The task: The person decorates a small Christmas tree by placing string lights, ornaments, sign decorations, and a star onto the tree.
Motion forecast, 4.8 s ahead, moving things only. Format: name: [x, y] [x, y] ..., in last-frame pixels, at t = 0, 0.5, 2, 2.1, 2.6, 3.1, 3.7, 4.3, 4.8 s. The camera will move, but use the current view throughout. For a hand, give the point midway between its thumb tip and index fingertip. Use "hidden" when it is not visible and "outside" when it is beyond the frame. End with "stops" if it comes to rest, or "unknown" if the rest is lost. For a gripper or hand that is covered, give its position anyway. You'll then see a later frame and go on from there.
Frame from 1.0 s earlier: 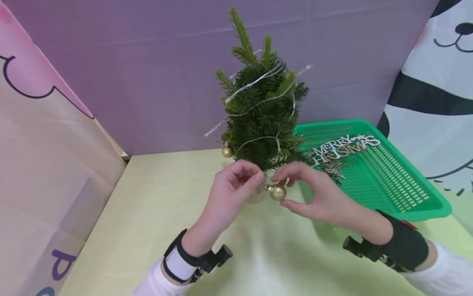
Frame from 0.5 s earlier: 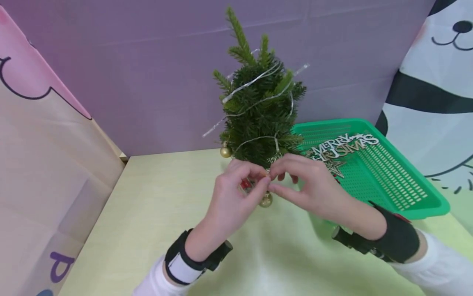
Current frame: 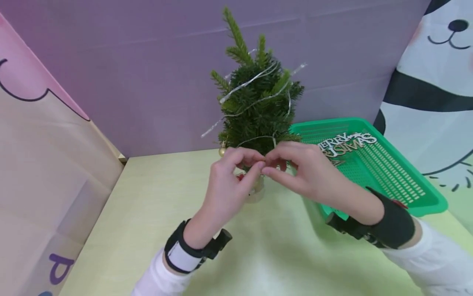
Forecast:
shiny gold ball ornament: [262, 185] [262, 171] [256, 166] [256, 166] [256, 171] [251, 169] stops
left hand: [264, 162] [259, 152] [250, 146] [250, 146] [252, 148] [253, 192] [239, 190] [246, 188] [248, 187]
right hand: [266, 169] [267, 159] [265, 146] [265, 147] [270, 151] [306, 160] [326, 182] [326, 196] unknown

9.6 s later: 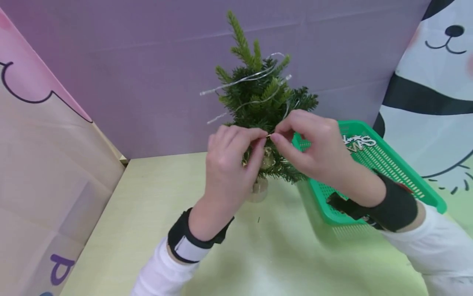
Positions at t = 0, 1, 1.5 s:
glittery gold ball ornament: [267, 160] [263, 148] [259, 150]
left hand: [265, 136] [255, 122] [254, 129]

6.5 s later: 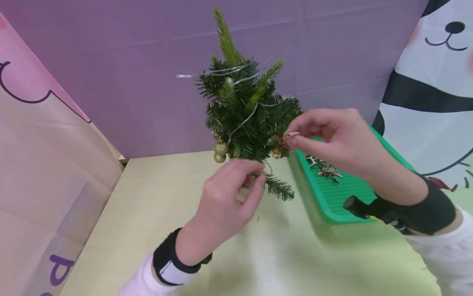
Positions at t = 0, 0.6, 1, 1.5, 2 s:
bow ornament with bell and berries: [282, 145] [268, 139] [258, 135] [256, 130] hidden
left hand: [265, 172] [261, 136] [250, 128] [242, 122] unknown
right hand: [290, 140] [276, 132] [270, 139] [271, 127] unknown

